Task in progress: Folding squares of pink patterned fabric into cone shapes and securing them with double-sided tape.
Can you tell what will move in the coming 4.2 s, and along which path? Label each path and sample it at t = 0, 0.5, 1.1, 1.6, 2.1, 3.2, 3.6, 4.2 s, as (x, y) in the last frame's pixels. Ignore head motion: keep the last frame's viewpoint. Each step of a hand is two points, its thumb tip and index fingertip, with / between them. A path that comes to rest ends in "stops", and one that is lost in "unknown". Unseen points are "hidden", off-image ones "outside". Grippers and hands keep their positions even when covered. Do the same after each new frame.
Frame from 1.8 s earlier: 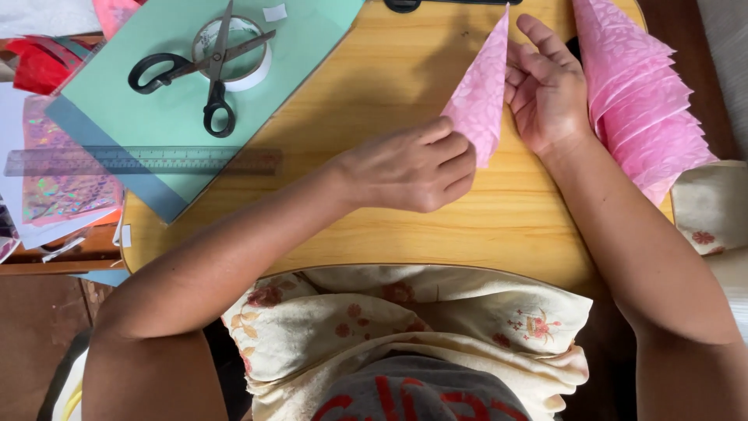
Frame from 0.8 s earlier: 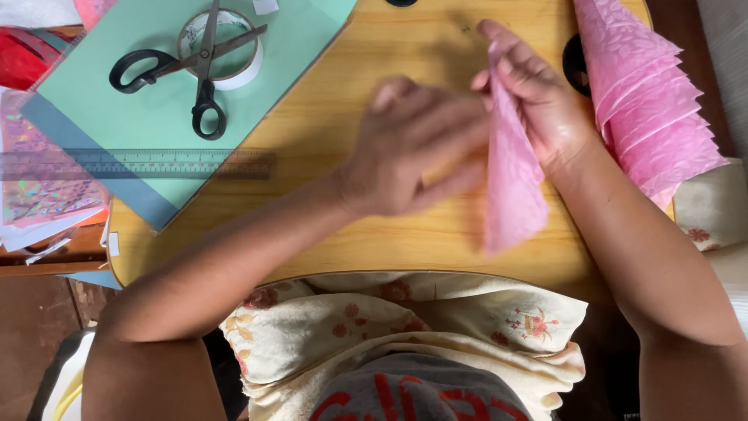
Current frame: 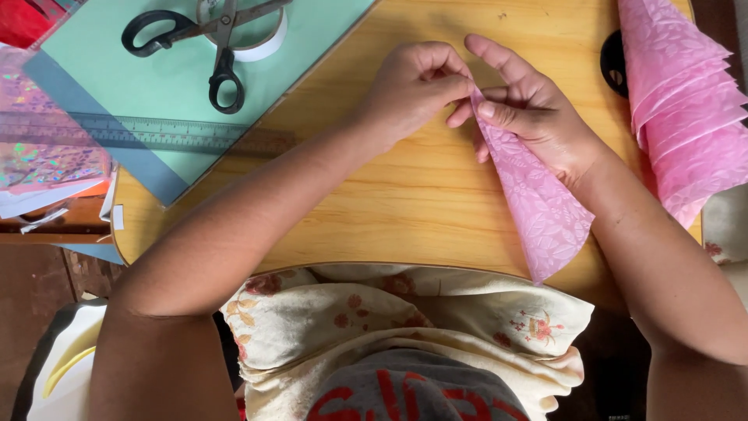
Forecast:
pink patterned fabric cone: (535, 196) (526, 198) (537, 199) (535, 201) (538, 202) (537, 203) (525, 194) (519, 194)
left hand: (471, 89)/(469, 95) (461, 84)/(463, 91) (459, 81)/(466, 87) (458, 81)/(462, 89) (462, 82)/(464, 88) (458, 90)/(460, 97) (461, 78)/(464, 84) (455, 76)/(462, 80)
right hand: (482, 110)/(466, 41) (474, 125)/(478, 104) (476, 128)/(478, 119) (475, 133)/(471, 117) (476, 133)/(477, 121) (478, 128)/(480, 113) (476, 117)/(474, 80) (473, 126)/(469, 91)

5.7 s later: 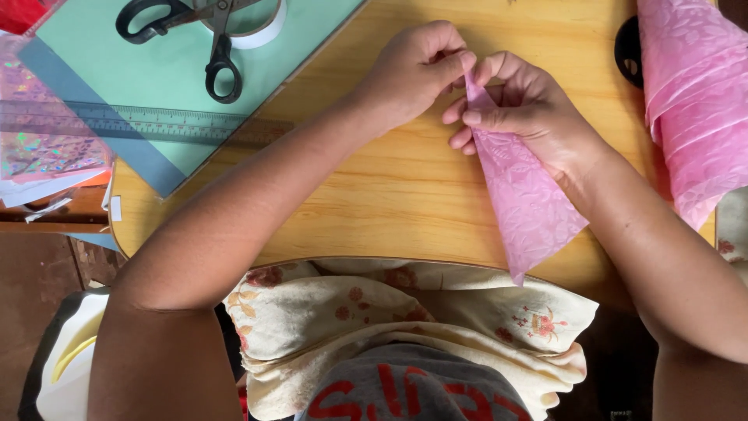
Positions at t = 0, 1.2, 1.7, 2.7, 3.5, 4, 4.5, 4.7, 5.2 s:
pink patterned fabric cone: (521, 193) (468, 145) (503, 139) stops
black-handled scissors: (208, 21) (208, 21) (250, 5) outside outside (358, 13) (370, 13) (368, 13) (350, 7)
white double-sided tape roll: (241, 14) (241, 14) (241, 14) outside (350, 3) (406, 45) (377, 42) (375, 39) (372, 57)
left hand: (469, 63)/(467, 69) outside (236, 38)/outside (338, 21)/outside (335, 8)/outside (377, 59)/outside (387, 61)/outside (390, 58)/outside (371, 40)/outside
right hand: (471, 121)/(477, 87) (470, 114)/(465, 42) (323, 46)/outside (409, 21)/outside (391, 38)/outside (424, 0)/outside (399, 31)/outside (387, 47)/outside (388, 43)/outside

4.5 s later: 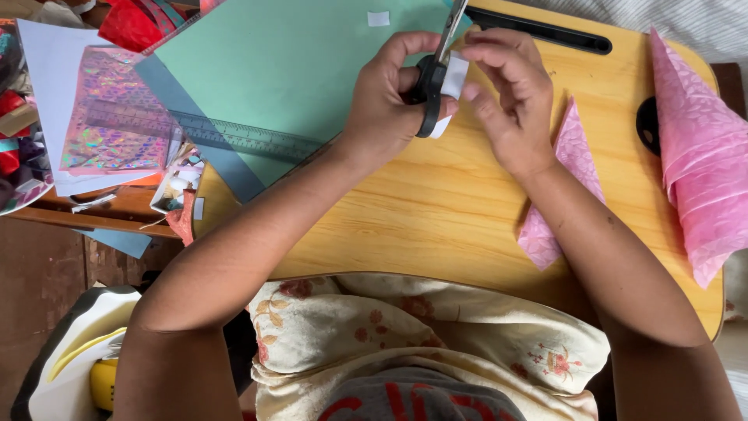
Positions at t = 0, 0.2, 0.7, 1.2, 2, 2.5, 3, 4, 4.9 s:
pink patterned fabric cone: (568, 181) (568, 181) (568, 181) (568, 181) (568, 181) (568, 181) (568, 181) (568, 181) (531, 161)
black-handled scissors: (436, 70) (435, 70) (424, 65) (345, 75) (377, 85) (376, 84) (375, 61) (380, 98) (380, 98)
white double-sided tape roll: (448, 96) (446, 93) (443, 107) (441, 110) (429, 117) (430, 117) (433, 85) hidden (427, 116)
small white tape piece: hidden hidden hidden hidden hidden hidden hidden (524, 97) (526, 78)
left hand: (449, 111)/(438, 45) (452, 109)/(444, 53) (442, 93)/(424, 56) (288, 110)/(344, 51) (322, 113)/(376, 59) (310, 110)/(373, 70) (345, 97)/(360, 48) (505, 97)/(507, 89) (491, 123)/(515, 84)
right hand: (465, 88)/(463, 56) (450, 100)/(457, 58) (452, 96)/(463, 61) (450, 116)/(464, 67) (435, 124)/(445, 74) (437, 124)/(447, 76) (472, 101)/(499, 28) (582, 116)/(535, 93) (523, 165)/(532, 122)

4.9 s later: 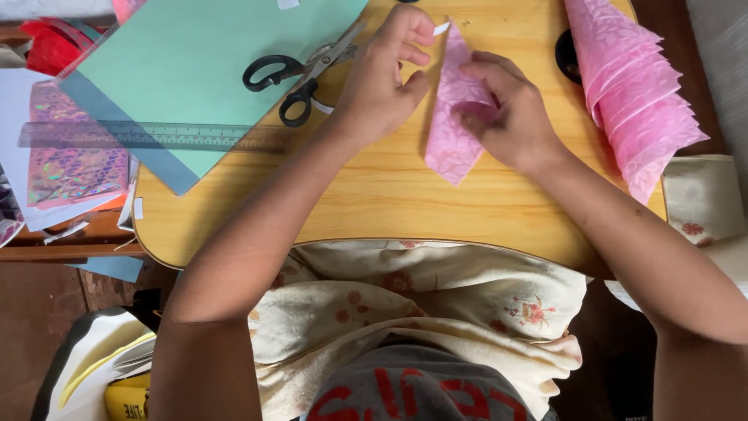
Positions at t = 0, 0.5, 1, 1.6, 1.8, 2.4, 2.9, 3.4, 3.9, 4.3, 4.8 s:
pink patterned fabric cone: (458, 111) (441, 113) (456, 118) (447, 128) (446, 128) (445, 128) (447, 120) (443, 136) (450, 148) stops
small white tape piece: (441, 28) (442, 27) (449, 59) (451, 81) (451, 82) (448, 82) (451, 77) hidden hidden hidden (452, 83)
left hand: (420, 81)/(429, 36) (426, 77)/(429, 32) (433, 79)/(428, 63) (436, 87)/(430, 80) (434, 86)/(431, 80) (437, 73)/(431, 76) (438, 74)/(428, 63) (442, 87)/(436, 84) (446, 81)/(444, 85) (444, 81)/(442, 81) (438, 83)/(438, 83)
right hand: (464, 119)/(464, 73) (447, 90)/(435, 76) (453, 94)/(459, 75) (441, 100)/(443, 78) (441, 101)/(442, 78) (443, 103)/(440, 73) (449, 98)/(447, 71) (447, 100)/(445, 94) (454, 96)/(450, 102) stops

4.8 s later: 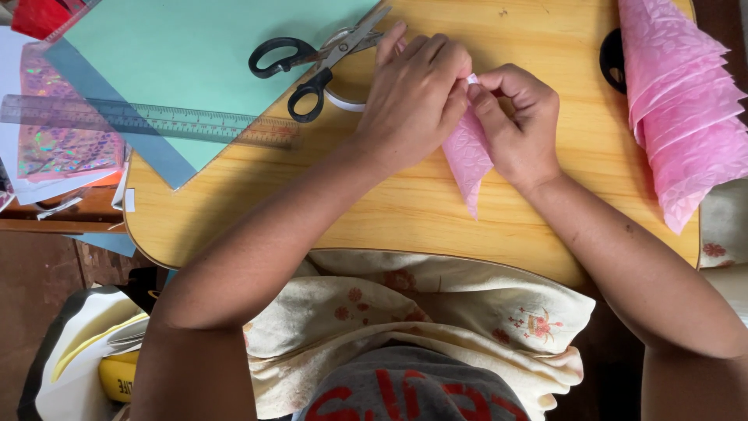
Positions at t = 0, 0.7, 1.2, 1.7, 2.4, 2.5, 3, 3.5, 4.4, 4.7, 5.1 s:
pink patterned fabric cone: (467, 152) (466, 154) (464, 145) (459, 131) (463, 146) (466, 146) (462, 150) (461, 152) (460, 155) (463, 125) (503, 95)
small white tape piece: (472, 78) (470, 80) (469, 76) (466, 66) (472, 73) (472, 73) (471, 84) (469, 86) (466, 88) (430, 44) (403, 64)
left hand: (457, 78)/(457, 78) (454, 81)/(457, 78) (454, 76)/(454, 74) (451, 56)/(450, 52) (460, 72)/(449, 88) (457, 77)/(449, 93) (458, 77)/(452, 94) (455, 77)/(450, 94) (453, 82)/(450, 87) (407, 46)/(409, 54) (378, 40)/(387, 43)
right hand: (473, 91)/(468, 94) (471, 96)/(464, 96) (466, 88)/(460, 91) (475, 91)/(474, 85) (475, 92)/(476, 87) (474, 94)/(477, 90) (472, 98)/(477, 97) (472, 100)/(475, 98) (466, 102)/(472, 100) (480, 92)/(482, 88) (523, 59)/(524, 58)

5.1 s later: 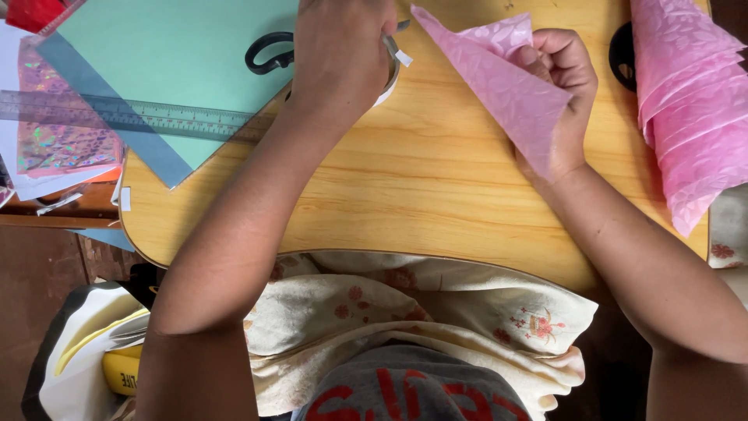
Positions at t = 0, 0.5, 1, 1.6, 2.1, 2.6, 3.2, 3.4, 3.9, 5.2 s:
pink patterned fabric cone: (505, 89) (519, 101) (472, 55) (484, 68) (486, 77) (501, 72) (503, 61) (516, 63) (506, 67) (492, 66)
left hand: (377, 32)/(387, 35) (412, 10)/outside outside (423, 45)/outside (485, 133)/(477, 18) (478, 157)/(499, 43) (474, 144)/(473, 23) (479, 159)/(500, 48) (424, 4)/outside (435, 12)/(441, 17)
right hand: (526, 52)/(527, 51) (516, 65)/(523, 49) (622, 18)/(586, 32) (528, 77)/(536, 8) (531, 59)/(520, 22) (548, 49)/(531, 19) (555, 45)/(542, 14) (564, 40)/(544, 12) (554, 51)/(538, 1) (544, 63)/(533, 12)

